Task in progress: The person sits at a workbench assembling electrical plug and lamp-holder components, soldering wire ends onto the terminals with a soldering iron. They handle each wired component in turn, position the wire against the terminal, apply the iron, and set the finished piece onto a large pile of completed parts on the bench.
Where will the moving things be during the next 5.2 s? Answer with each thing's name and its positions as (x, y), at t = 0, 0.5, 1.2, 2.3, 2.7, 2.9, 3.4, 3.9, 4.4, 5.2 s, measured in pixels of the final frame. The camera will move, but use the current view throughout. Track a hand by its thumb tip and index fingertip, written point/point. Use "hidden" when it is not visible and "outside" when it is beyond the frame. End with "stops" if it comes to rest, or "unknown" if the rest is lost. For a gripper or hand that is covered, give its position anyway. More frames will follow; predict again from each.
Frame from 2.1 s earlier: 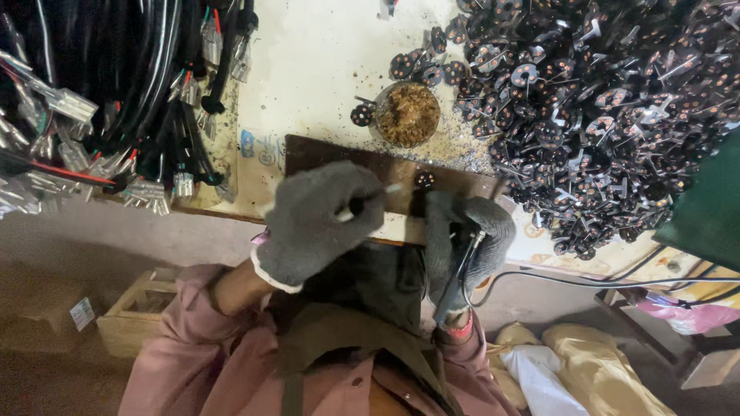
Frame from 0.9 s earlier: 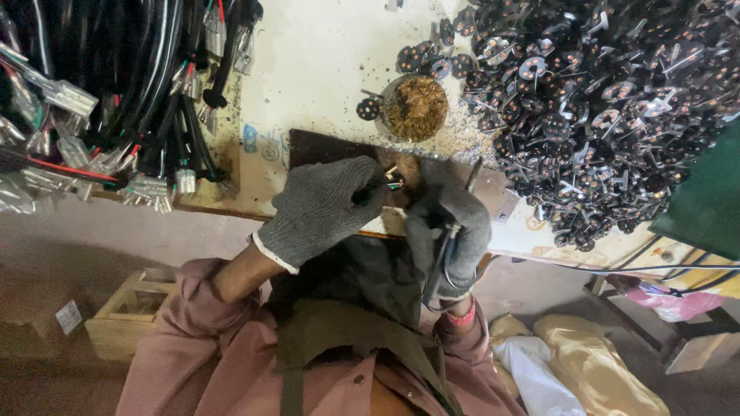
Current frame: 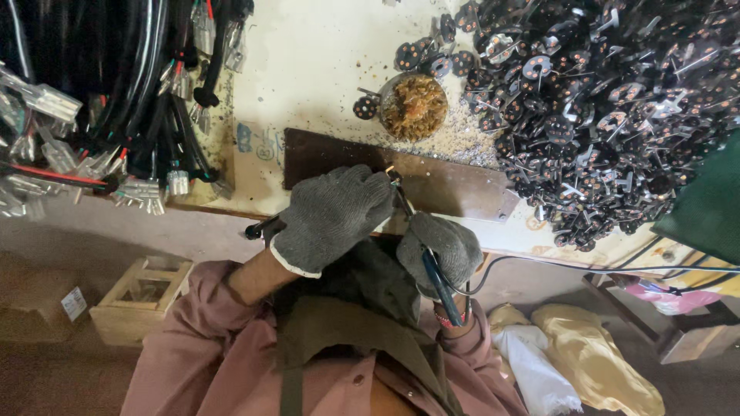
soldering iron: (427, 252) (432, 246) (433, 248) (461, 241) (427, 226) (437, 252) (447, 242) (454, 239) (466, 235) (467, 238)
black cable with red and green leads: (318, 208) (315, 204) (317, 204) (317, 205) (321, 207) (325, 210) (330, 220) (338, 221) stops
left hand: (387, 198)/(379, 192) (387, 195)/(380, 190) (387, 199)/(378, 194) (385, 202)/(383, 193) (389, 204)/(379, 196) (388, 198)/(378, 190) (392, 200)/(378, 190) (382, 217)/(385, 207) (386, 218)/(389, 209) (388, 226)/(389, 216)
right hand: (410, 247)/(423, 222) (413, 240)/(425, 222) (423, 234)/(422, 226) (459, 232)/(464, 218) (410, 190)/(434, 188) (402, 209)/(421, 207) (419, 220)/(444, 202) (421, 227)/(451, 207) (413, 213)/(459, 195) (416, 218)/(457, 201)

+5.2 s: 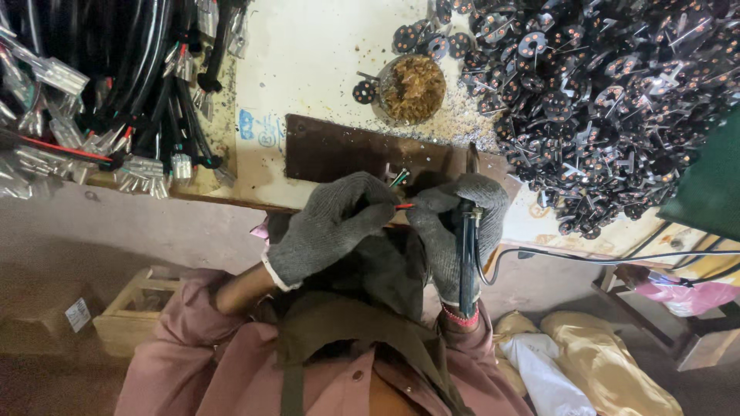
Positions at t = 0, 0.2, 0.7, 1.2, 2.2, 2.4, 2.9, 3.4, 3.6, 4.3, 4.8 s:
soldering iron: (469, 226) (471, 228) (485, 234) (465, 233) (442, 222) (445, 217) (440, 244) (437, 247) (435, 244) (435, 251) (438, 246)
black cable with red and green leads: (345, 213) (350, 213) (302, 135) (312, 175) (337, 197) stops
round black terminal disc: (398, 176) (402, 176) (334, 55) (357, 117) hidden hidden hidden hidden hidden hidden hidden
left hand: (390, 214)/(391, 205) (395, 214)/(397, 207) (366, 115)/(352, 107) (365, 159)/(359, 150) (395, 187)/(394, 169) (392, 189)/(391, 170) (396, 188)/(391, 173) (397, 203)/(401, 181) (395, 197)/(396, 176) (395, 199)/(397, 180) (397, 201)/(394, 183)
right hand: (418, 209)/(459, 189) (418, 208)/(455, 192) (443, 191)/(482, 194) (427, 191)/(452, 187) (401, 193)/(424, 171) (405, 199)/(428, 174) (418, 235)/(431, 219) (415, 232)/(424, 219) (417, 231)/(427, 216) (440, 223)/(427, 235) (430, 224)/(428, 222)

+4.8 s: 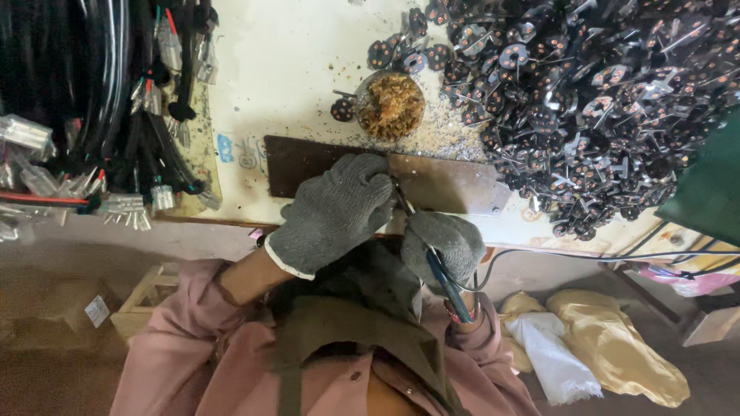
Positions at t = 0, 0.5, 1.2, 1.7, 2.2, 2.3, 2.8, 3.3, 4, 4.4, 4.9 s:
soldering iron: (430, 251) (478, 253) (432, 243) (436, 230) (408, 242) (429, 246) (439, 263) (415, 230) (420, 232) (421, 231) (409, 222)
black cable with red and green leads: (324, 210) (322, 214) (300, 201) (303, 184) (297, 168) (296, 167) (293, 165) (297, 169) (309, 182) (310, 189) (300, 177)
round black terminal disc: hidden (389, 179) (350, 153) (339, 152) (332, 146) (331, 144) (325, 138) (327, 144) (345, 158) (349, 169) (333, 149)
left hand: (386, 209)/(382, 192) (376, 200)/(373, 184) (345, 176)/(339, 169) (339, 170)/(335, 167) (332, 167)/(327, 160) (330, 165)/(325, 157) (325, 160)/(319, 151) (330, 164)/(325, 158) (341, 177)/(336, 172) (343, 176)/(341, 178) (335, 168)/(330, 163)
right hand: (421, 230)/(420, 227) (463, 237)/(465, 227) (429, 202)/(423, 188) (432, 206)/(427, 176) (409, 215)/(418, 206) (417, 205)/(430, 196) (420, 226)/(421, 216) (390, 208)/(395, 192) (408, 210)/(405, 191) (413, 207)/(409, 188) (389, 200)/(386, 180)

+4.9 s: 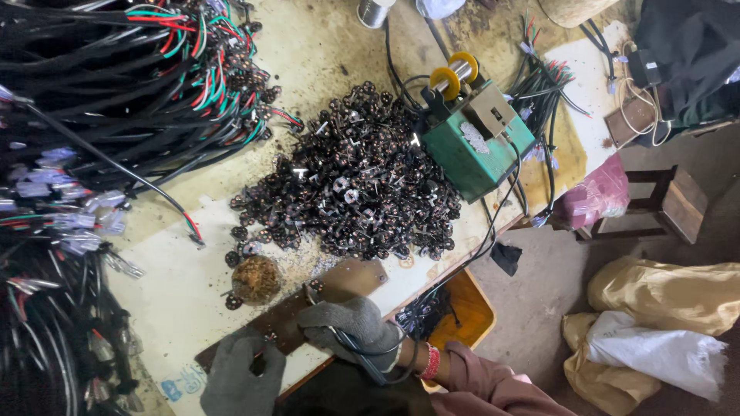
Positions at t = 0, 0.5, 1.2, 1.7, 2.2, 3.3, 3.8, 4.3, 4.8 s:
soldering iron: (343, 337) (337, 334) (343, 326) (393, 339) (342, 320) (354, 305) (363, 307) (346, 347) (424, 289)
black cable with red and green leads: (243, 372) (237, 372) (238, 374) (254, 376) (276, 373) (138, 274) stops
round black terminal disc: (271, 337) (259, 332) (259, 334) (287, 322) hidden (247, 144) stops
black cable with red and green leads: hidden hidden hidden hidden hidden hidden outside (276, 345) (367, 353)
unsleeved red and green wires with connector: hidden hidden hidden hidden hidden hidden outside outside (233, 400)
left hand: (269, 346)/(262, 346) (263, 344)/(254, 342) (266, 346)/(253, 340) (280, 334)/(275, 337) (301, 334)/(290, 321) (85, 372)/(66, 375) outside/(49, 408) (250, 355)/(276, 341) (294, 393)/(281, 364)
right hand: (317, 335)/(304, 324) (321, 341)/(300, 315) (318, 332)/(305, 317) (350, 334)/(345, 333) (316, 311)/(317, 296) (319, 294)/(315, 280) (336, 305)/(339, 279) (347, 356)/(339, 306) (411, 271)/(400, 272)

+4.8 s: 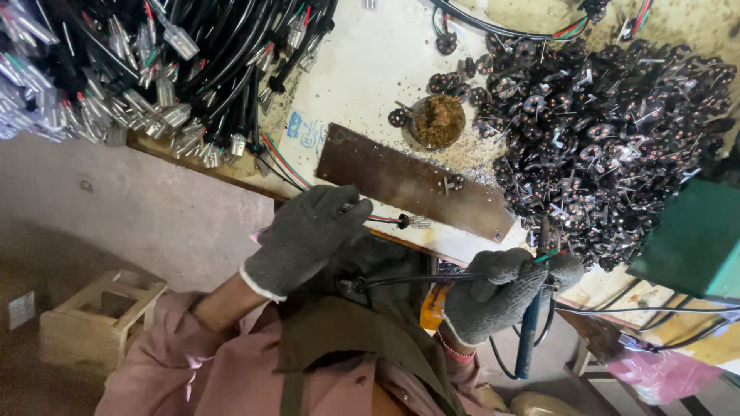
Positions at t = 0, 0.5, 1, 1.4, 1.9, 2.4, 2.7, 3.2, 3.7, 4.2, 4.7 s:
soldering iron: (534, 298) (532, 289) (478, 267) (472, 291) (454, 253) (445, 258) (455, 262) (455, 259) (457, 245) (441, 236) (456, 271)
round black terminal disc: (453, 183) (453, 183) (453, 183) (453, 183) (453, 183) (453, 183) (453, 183) (453, 183) (447, 193) (423, 194) (419, 182)
black cable with red and green leads: (428, 278) (420, 267) (406, 230) (339, 228) (350, 235) (344, 236) (346, 239) (352, 241) (356, 169) (340, 203) (332, 204)
unsleeved red and green wires with connector: (314, 192) (278, 204) hidden hidden hidden hidden hidden hidden hidden hidden hidden
left hand: (354, 238)/(370, 212) (338, 233)/(340, 211) (408, 225)/(414, 182) (377, 226)/(381, 215) (391, 235)/(396, 217) (384, 227)/(387, 220) (385, 237)/(388, 223) (399, 237)/(396, 232) (408, 141)/(400, 138) (392, 191)/(385, 184) (408, 192)/(401, 194)
right hand: (543, 275)/(532, 264) (533, 269)/(526, 258) (463, 224)/(439, 216) (437, 237)/(460, 231) (410, 229)/(447, 214) (399, 252)/(440, 225) (411, 256)/(444, 226) (416, 235)/(453, 223) (437, 210)/(466, 211) (415, 205)/(447, 199) (449, 242)/(449, 231)

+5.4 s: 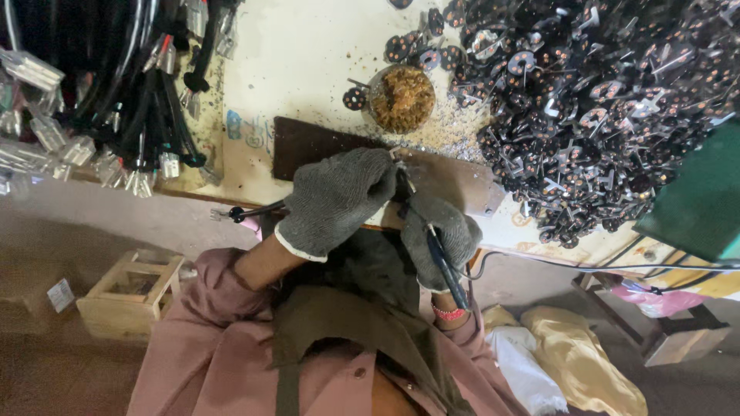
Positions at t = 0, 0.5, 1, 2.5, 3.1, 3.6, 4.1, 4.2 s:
soldering iron: (431, 237) (435, 234) (440, 231) (467, 272) (435, 243) (442, 229) (442, 218) (442, 221)
round black terminal disc: (398, 165) (399, 163) (401, 165) (380, 172) (383, 175) (381, 172) stops
black cable with red and green leads: (306, 196) (305, 195) (304, 191) (291, 195) (303, 205) (323, 208) (322, 200) (321, 201)
left hand: (389, 172)/(381, 172) (391, 175)/(392, 163) (393, 174)/(390, 167) (372, 177)/(373, 172) (380, 182)/(369, 178) (372, 203)/(369, 195) stops
right hand: (407, 213)/(418, 204) (413, 209)/(420, 202) (413, 210)/(424, 200) (437, 235)/(430, 234) (384, 221)/(418, 207) (389, 209)/(432, 186) (407, 206)/(436, 176) (423, 204)/(445, 178)

